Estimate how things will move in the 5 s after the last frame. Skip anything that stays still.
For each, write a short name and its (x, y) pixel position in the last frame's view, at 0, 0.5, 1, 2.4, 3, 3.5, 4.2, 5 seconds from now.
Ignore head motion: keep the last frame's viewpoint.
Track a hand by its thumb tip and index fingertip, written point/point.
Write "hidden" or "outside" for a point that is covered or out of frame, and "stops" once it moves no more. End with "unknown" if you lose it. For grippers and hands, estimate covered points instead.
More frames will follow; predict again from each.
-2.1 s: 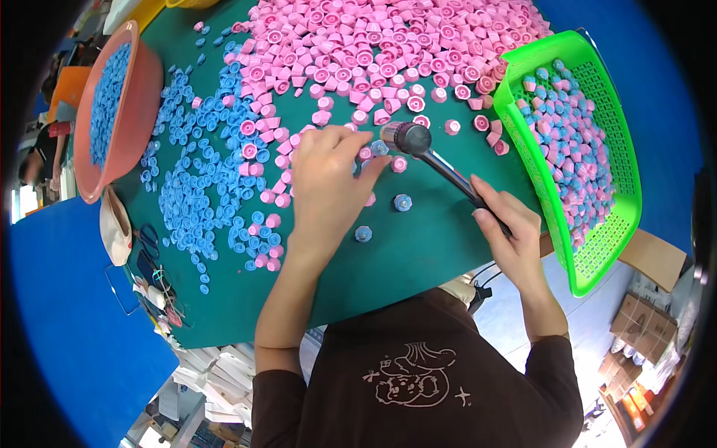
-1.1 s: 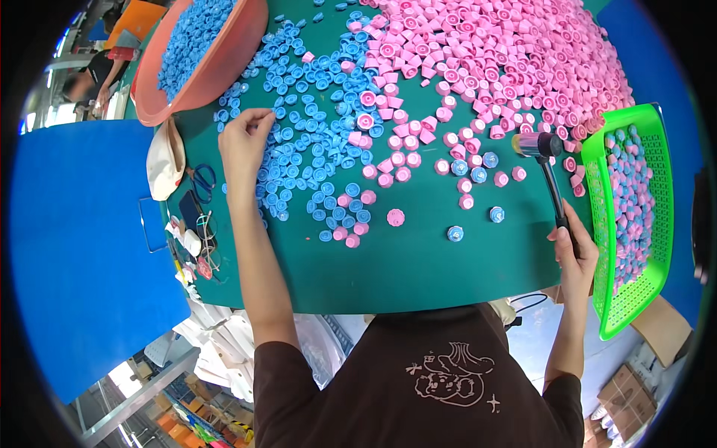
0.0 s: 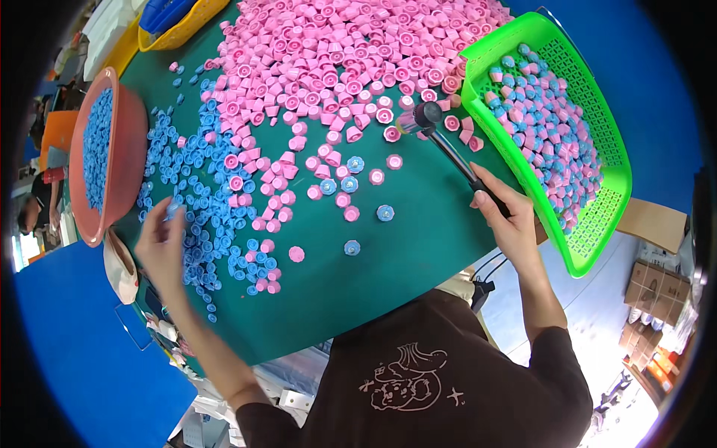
black-handled mallet: (451, 153) (455, 157) (432, 153) (437, 148) (416, 128) (427, 145) (441, 114) (430, 135)
blue plastic cap: (174, 208) (390, 132) stops
blue plastic cap: hidden hidden hidden hidden (210, 214) (349, 124) stops
left hand: (179, 212)/(170, 200) (395, 142)/(380, 127) (298, 156)/(280, 144) (216, 214)/(211, 215) (216, 221)/(204, 212) (357, 135)/(346, 121) (168, 217)/(164, 214) (200, 226)/(192, 225)
right hand: (474, 194)/(472, 165) (474, 195)/(472, 167) (470, 193)/(462, 164) (466, 183)/(464, 151) (446, 165)/(439, 133) (452, 180)/(447, 151) (464, 157)/(458, 125) (452, 173)/(448, 141)

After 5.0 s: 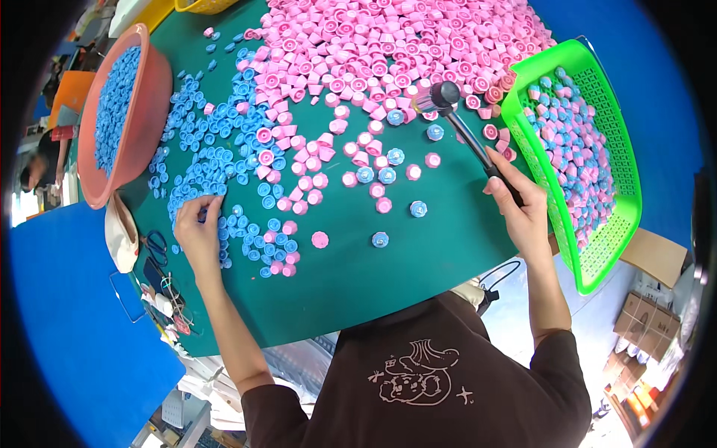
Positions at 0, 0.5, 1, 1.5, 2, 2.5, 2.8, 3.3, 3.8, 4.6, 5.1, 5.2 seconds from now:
black-handled mallet: (470, 140) (430, 170) (443, 151) (453, 151) (452, 149) (449, 162) (442, 162) (457, 148) (453, 155) (449, 164) (412, 165) (417, 159)
blue plastic cap: hidden hidden hidden (217, 206) (230, 184) (378, 141) stops
blue plastic cap: hidden hidden hidden hidden hidden hidden hidden hidden hidden (359, 161) (306, 159) (318, 160)
left hand: (217, 200)/(208, 198) (208, 194)/(201, 192) (215, 210)/(210, 205) (217, 206)/(211, 201) (237, 189)/(224, 181) (376, 154)/(372, 135) (375, 156)/(367, 134) (212, 194)/(207, 188) (246, 194)/(236, 189) (358, 173)/(356, 152) (311, 169)/(300, 151) (322, 171)/(311, 151)
right hand: (487, 180)/(487, 149) (466, 201)/(457, 170) (472, 187)/(466, 157) (477, 188)/(472, 159) (478, 189)/(473, 157) (475, 198)/(472, 166) (470, 197)/(464, 163) (480, 186)/(475, 154) (475, 194)/(473, 160) (474, 202)/(470, 170) (450, 195)/(436, 165) (455, 191)/(441, 161)

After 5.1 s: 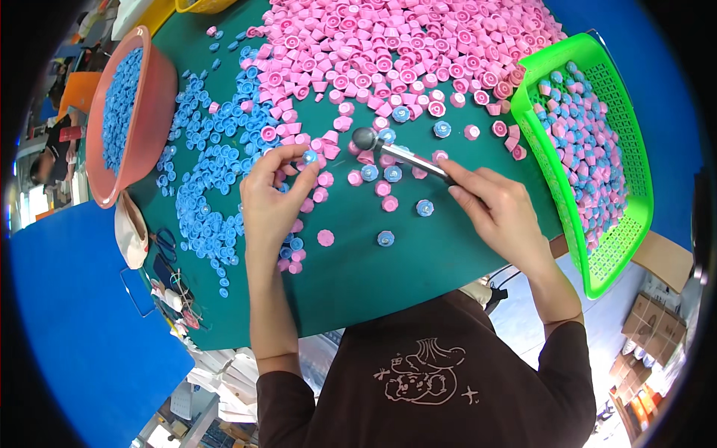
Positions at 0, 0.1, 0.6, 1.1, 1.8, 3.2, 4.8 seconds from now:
black-handled mallet: (417, 162) (422, 157) (444, 156) (438, 167) (423, 158) (492, 143) (333, 133)
blue plastic cap: (309, 157) (321, 158) (353, 144) (372, 149) stops
left hand: (315, 167)/(303, 149) (326, 169)/(315, 149) (355, 156)/(350, 134) (376, 161)/(365, 142) (239, 188)/(229, 178) (431, 120)/(437, 105) (263, 184)/(254, 174)
right hand: (456, 194)/(441, 162) (461, 190)/(447, 158) (476, 194)/(469, 160) (473, 202)/(466, 169) (467, 197)/(453, 163) (503, 184)/(509, 153) (384, 153)/(361, 126)

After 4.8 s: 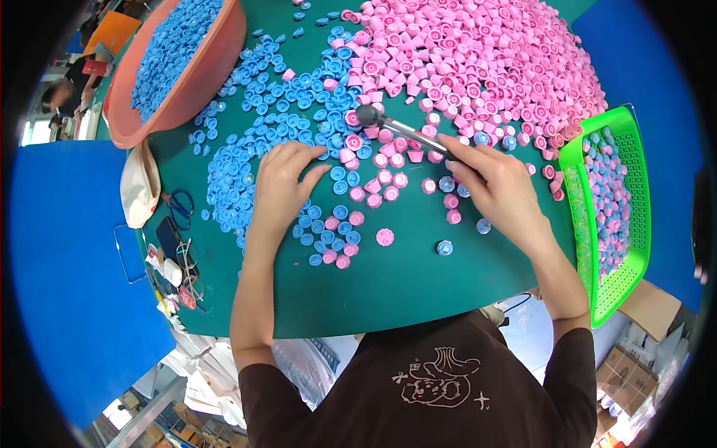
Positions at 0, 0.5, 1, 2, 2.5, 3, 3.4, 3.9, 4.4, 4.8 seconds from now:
black-handled mallet: (420, 138) (451, 142) (460, 157) (415, 151) (459, 110) (433, 82) (491, 95) (488, 118) (487, 116) (472, 107)
blue plastic cap: hidden (318, 173) (320, 181) (353, 154) (372, 139) stops
blue plastic cap: hidden hidden hidden hidden hidden (296, 173) (409, 97) (436, 90) (436, 90) (445, 93)
left hand: (322, 167)/(316, 155) (320, 181)/(315, 172) (319, 191)/(312, 178) (298, 148)/(287, 135) (297, 173)/(287, 172) (294, 184)/(287, 170) (401, 115)/(396, 96) (429, 104)/(426, 88) (427, 104)/(427, 85) (350, 78)/(342, 63)
right hand: (462, 169)/(449, 139) (485, 181)/(475, 148) (489, 196)/(483, 165) (460, 188)/(445, 154) (488, 148)/(483, 115) (473, 113)/(462, 85) (512, 135)/(509, 106) (514, 158)/(511, 131) (513, 158)/(509, 129) (504, 147)/(497, 119)

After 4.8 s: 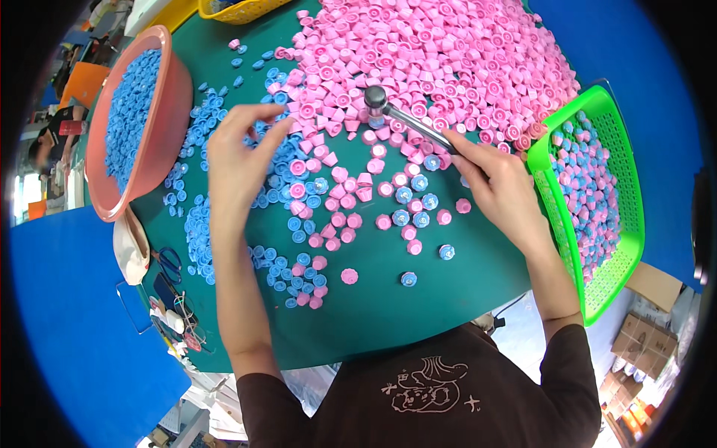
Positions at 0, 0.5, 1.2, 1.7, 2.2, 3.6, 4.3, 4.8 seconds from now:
black-handled mallet: (420, 128) (444, 119) (449, 132) (460, 136) (443, 141) (379, 186) (417, 163) (459, 148)
blue plastic cap: hidden hidden (276, 202) (394, 122) (376, 119) stops
blue plastic cap: hidden hidden hidden hidden hidden (241, 195) (357, 150) (357, 150)
left hand: (286, 129)/(276, 113) (263, 195)/(259, 187) (276, 209)/(267, 196) (394, 135)/(388, 118) (347, 127)/(335, 107) (246, 200)/(235, 191) (325, 175)/(322, 167) (236, 170)/(230, 164)
right hand: (460, 165)/(449, 135) (473, 164)/(466, 132) (482, 175)/(478, 140) (488, 176)/(486, 144) (483, 183)/(476, 150) (430, 210)/(411, 182) (455, 197)/(447, 163) (476, 196)/(476, 160)

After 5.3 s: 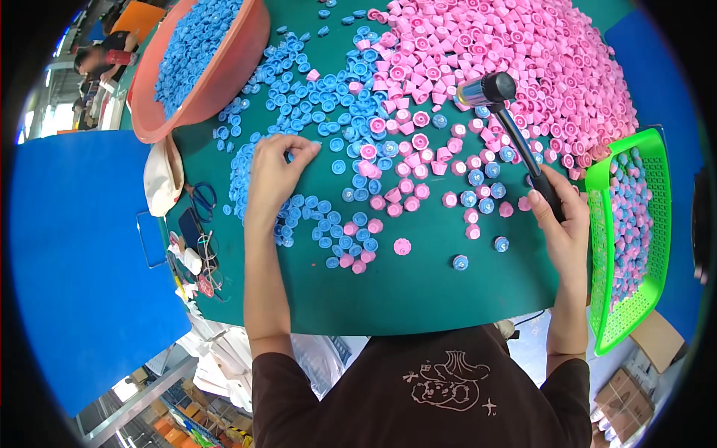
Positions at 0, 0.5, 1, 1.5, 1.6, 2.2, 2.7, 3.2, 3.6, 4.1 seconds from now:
black-handled mallet: (520, 143) (517, 145) (486, 145) (460, 137) (466, 129) (517, 152) (490, 161) (479, 147) (471, 154) (469, 180)
blue plastic cap: hidden (315, 137) (419, 119) stops
blue plastic cap: hidden hidden hidden hidden hidden (428, 124) (418, 141) stops
blue plastic cap: hidden hidden hidden hidden hidden hidden hidden hidden (306, 153) (320, 172)
left hand: (312, 153)/(305, 144) (314, 144)/(306, 131) (415, 127)/(406, 112) (377, 108)/(370, 92) (387, 110)/(382, 95) (422, 138)/(420, 118) (417, 154)/(412, 133) (279, 142)/(273, 133) (305, 157)/(300, 147) (322, 179)/(315, 166)
right hand: (528, 194)/(535, 164) (529, 195)/(536, 168) (516, 190)/(514, 159) (506, 180)/(494, 146) (509, 179)/(500, 143) (536, 194)/(538, 158) (516, 207)/(514, 173) (511, 198)/(505, 165) (502, 199)/(496, 164) (502, 223)/(495, 190)

